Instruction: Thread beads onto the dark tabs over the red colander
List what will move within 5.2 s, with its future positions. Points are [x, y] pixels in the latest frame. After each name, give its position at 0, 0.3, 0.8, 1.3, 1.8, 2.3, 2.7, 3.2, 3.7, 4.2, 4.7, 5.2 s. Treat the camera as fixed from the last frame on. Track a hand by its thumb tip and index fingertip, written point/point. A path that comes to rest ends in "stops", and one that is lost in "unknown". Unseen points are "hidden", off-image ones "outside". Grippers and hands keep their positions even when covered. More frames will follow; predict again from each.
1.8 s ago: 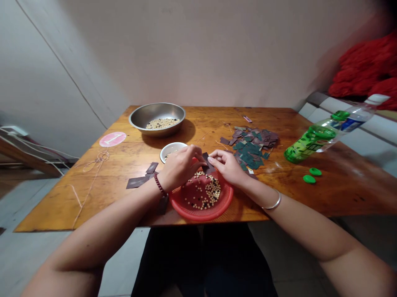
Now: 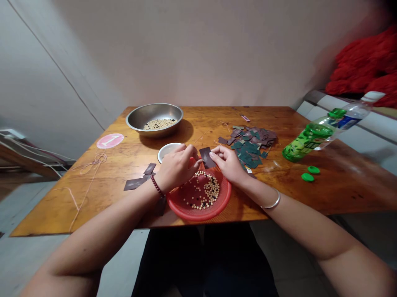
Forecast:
left hand: [201, 161]/[195, 159] [190, 149]/[185, 146] [184, 155]/[179, 152] [184, 158]/[182, 157] [182, 152]/[180, 154] [199, 162]/[200, 160] [199, 161]/[200, 159] [199, 162]/[199, 160] [200, 163]/[201, 162] [198, 161]/[198, 159] [199, 162]/[199, 158] [200, 164]/[197, 161]

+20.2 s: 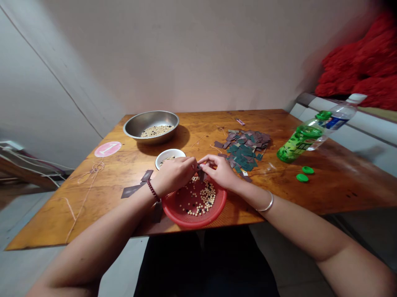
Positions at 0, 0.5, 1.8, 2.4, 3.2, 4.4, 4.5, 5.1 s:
small dark rectangular tab: [200, 172] [200, 172] [200, 172] [200, 172] [200, 173] [199, 171] [199, 171] [195, 187]

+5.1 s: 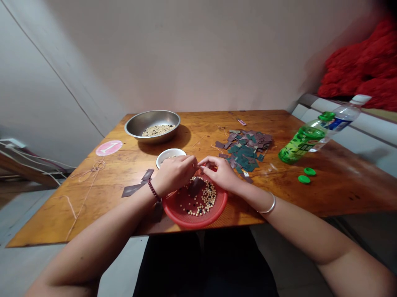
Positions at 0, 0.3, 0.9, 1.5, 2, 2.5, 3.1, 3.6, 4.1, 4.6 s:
small dark rectangular tab: [196, 186] [196, 186] [196, 186] [192, 189] [191, 181] [199, 171] [200, 164] [204, 164] [204, 160] [202, 168]
left hand: [196, 168]/[192, 168] [195, 168]/[191, 168] [189, 159]/[186, 159] [180, 164]/[176, 162] [177, 160]/[175, 161] [198, 167]/[200, 168] [200, 167]/[199, 166] [198, 165]/[195, 165] [193, 165]/[196, 165] [195, 168]/[200, 163]
right hand: [202, 168]/[198, 167] [202, 171]/[197, 168] [202, 169]/[198, 166] [205, 191]/[201, 199] [203, 184]/[193, 186] [204, 174]/[197, 175] [205, 168]/[202, 169] [212, 166]/[205, 170] [202, 167]/[199, 163] [203, 163]/[200, 162]

